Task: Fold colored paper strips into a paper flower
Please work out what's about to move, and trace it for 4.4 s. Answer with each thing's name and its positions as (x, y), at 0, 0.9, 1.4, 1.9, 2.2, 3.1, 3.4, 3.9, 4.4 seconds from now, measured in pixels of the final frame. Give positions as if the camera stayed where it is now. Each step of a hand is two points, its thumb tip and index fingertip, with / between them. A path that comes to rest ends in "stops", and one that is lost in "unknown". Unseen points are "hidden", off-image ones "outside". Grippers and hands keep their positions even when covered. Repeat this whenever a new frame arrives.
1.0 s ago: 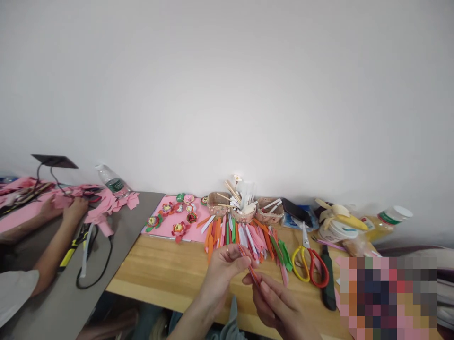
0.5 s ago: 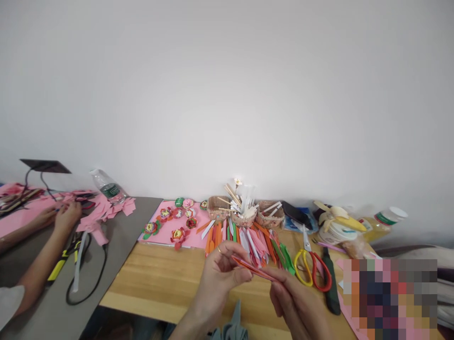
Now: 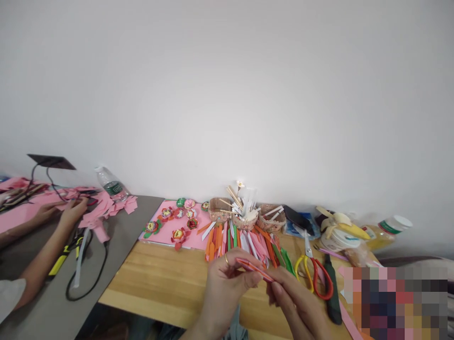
stack of folded red, pink, orange and purple paper strips: (255, 269) (262, 279) (263, 277) (266, 286) (266, 284) (257, 281) (257, 278) stops
left hand: (263, 273)/(261, 268) (261, 282)/(251, 261) (269, 280)/(265, 267) (268, 285)/(266, 276) (267, 282)/(264, 273) (265, 282)/(262, 276) (266, 285)/(264, 280) (264, 280)/(269, 276) (262, 281)/(270, 274)
right hand: (273, 284)/(258, 278) (285, 290)/(268, 278) unknown

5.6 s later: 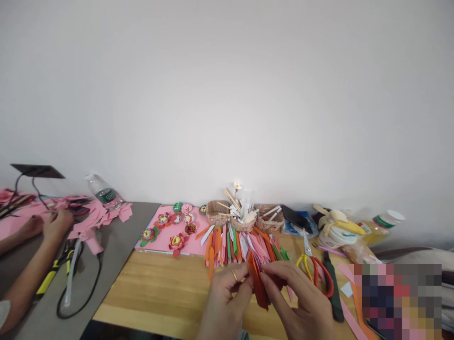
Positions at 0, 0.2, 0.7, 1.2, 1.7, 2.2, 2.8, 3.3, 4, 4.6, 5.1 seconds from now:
stack of folded red, pink, orange and purple paper strips: (258, 280) (259, 281) (256, 276) (255, 263) (248, 272) (248, 280) (252, 270) (249, 261) (252, 269) (253, 279) (247, 275)
left hand: (260, 274)/(273, 287) (260, 276)/(271, 288) (254, 274)/(266, 286) (254, 261)/(255, 252) (253, 268)/(251, 275) (254, 276)/(254, 275) (251, 263)/(255, 260) (248, 262)/(247, 253) (255, 268)/(251, 262) (263, 276)/(251, 268) (253, 263)/(241, 260)
right hand: (268, 274)/(261, 271) (269, 280)/(262, 275) (268, 275)/(262, 274) (262, 258)/(259, 259) (278, 307)/(275, 316) (269, 306)/(264, 313) (262, 276)/(256, 277) (259, 267)/(257, 265) (255, 258)/(259, 258) (260, 268)/(251, 249) (256, 278)/(243, 273)

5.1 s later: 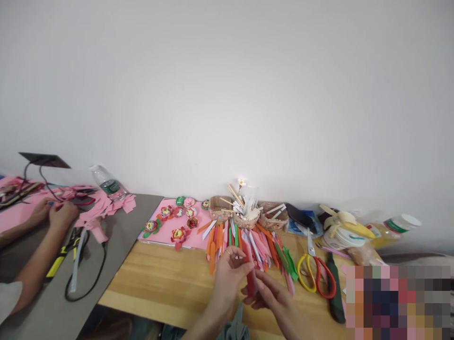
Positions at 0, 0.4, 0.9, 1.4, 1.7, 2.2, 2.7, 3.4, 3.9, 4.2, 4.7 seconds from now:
stack of folded red, pink, orange and purple paper strips: (250, 274) (252, 269) (257, 271) (255, 265) (256, 263) (259, 257) (259, 261) (258, 264) (253, 261) (254, 258) (258, 257)
left hand: (256, 263)/(244, 259) (253, 271)/(252, 250) (253, 273)/(247, 265) (256, 268)/(257, 261) (257, 263)/(260, 257) (262, 263)/(260, 251) (257, 253)/(253, 249) (252, 251)/(247, 251) (247, 247)/(243, 253) (249, 251)/(240, 248) (256, 253)/(250, 247)
right hand: (258, 278)/(245, 272) (259, 277)/(257, 298) (268, 279)/(259, 265) (272, 285)/(264, 274) (272, 286)/(264, 275) (267, 271)/(257, 266) (267, 275)/(258, 262) (261, 264)/(253, 253) (262, 267)/(253, 253) (261, 266)/(259, 255) (269, 271)/(263, 263)

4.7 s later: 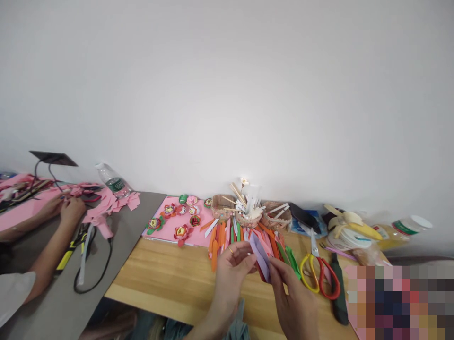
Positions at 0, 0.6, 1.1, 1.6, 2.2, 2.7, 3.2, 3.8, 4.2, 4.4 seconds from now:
stack of folded red, pink, orange and purple paper strips: (260, 257) (262, 256) (264, 258) (260, 258) (256, 260) (262, 265) (263, 267) (262, 261) (258, 258) (257, 268)
left hand: (258, 253)/(253, 246) (260, 256)/(253, 249) (254, 248)/(255, 250) (256, 250)/(250, 251) (260, 259)/(256, 259) (261, 259)/(257, 259) (261, 259)/(260, 253) (257, 252)/(254, 255) (258, 251)/(257, 249) (258, 256)/(257, 252)
right hand: (271, 271)/(265, 262) (271, 264)/(267, 261) (278, 259)/(272, 258) (266, 268)/(261, 259) (264, 270)/(262, 270) (273, 273)/(264, 261) (275, 270)/(267, 258) (265, 270)/(262, 257) (260, 275)/(257, 259) (260, 299)/(266, 252)

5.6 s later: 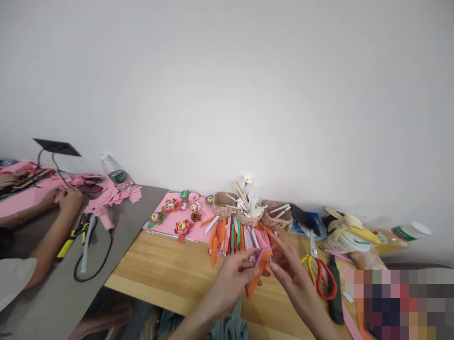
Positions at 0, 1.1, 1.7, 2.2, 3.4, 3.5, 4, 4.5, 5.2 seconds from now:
stack of folded red, pink, orange and purple paper strips: (258, 270) (245, 282) (235, 282) (235, 277) stops
folded orange paper strip: (214, 251) (214, 251) (214, 251) (215, 248) (222, 256) (220, 256) (222, 260) (225, 260) (227, 265)
folded green paper strips: (293, 259) (293, 259) (293, 259) (293, 259) (293, 259) (293, 259) (293, 259) (290, 257) (299, 251)
left hand: (267, 269)/(268, 253) (237, 284)/(240, 287) (218, 267)/(218, 268) (216, 256)/(215, 257) (220, 249)/(220, 245) (218, 249)/(219, 248) (220, 253)/(218, 257) (224, 258)/(219, 258) (225, 263)/(221, 261)
right hand: (270, 263)/(268, 236) (250, 275)/(248, 280) (238, 280)/(238, 276) (246, 276)/(242, 273) (254, 269)/(253, 265) (248, 274)/(246, 269) (261, 257)/(261, 255) (294, 269)/(290, 265) (299, 264)/(293, 256)

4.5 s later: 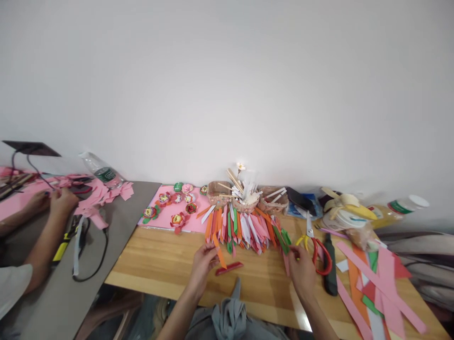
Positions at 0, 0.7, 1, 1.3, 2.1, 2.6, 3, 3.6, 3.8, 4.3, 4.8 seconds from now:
folded orange paper strip: (219, 252) (221, 256) (221, 257) (221, 258) (232, 255) (233, 250) (236, 244) (235, 247) stops
folded lavender paper strip: hidden hidden hidden hidden (261, 229) (250, 235) (239, 235) (237, 238) (235, 239) (235, 241) (237, 244)
folded green paper strips: (286, 242) (296, 234) (291, 237) stops
left hand: (220, 248)/(216, 248) (222, 252)/(218, 250) (221, 253)/(218, 251) (222, 253)/(219, 253) (232, 251)/(233, 249) (236, 243)/(232, 245) (235, 241)/(232, 241) (235, 242)/(231, 242) (233, 240)/(230, 241) (234, 242)/(232, 243) (236, 245)/(234, 245)
right hand: (291, 251)/(288, 247) (296, 245)/(291, 238) (285, 248)/(282, 243) (269, 244)/(270, 241) (272, 238)/(271, 240) (258, 247)/(259, 241) (246, 248)/(247, 245) (244, 252)/(244, 250) (244, 253)/(244, 251) (238, 257)/(241, 255) (237, 263)/(240, 259)

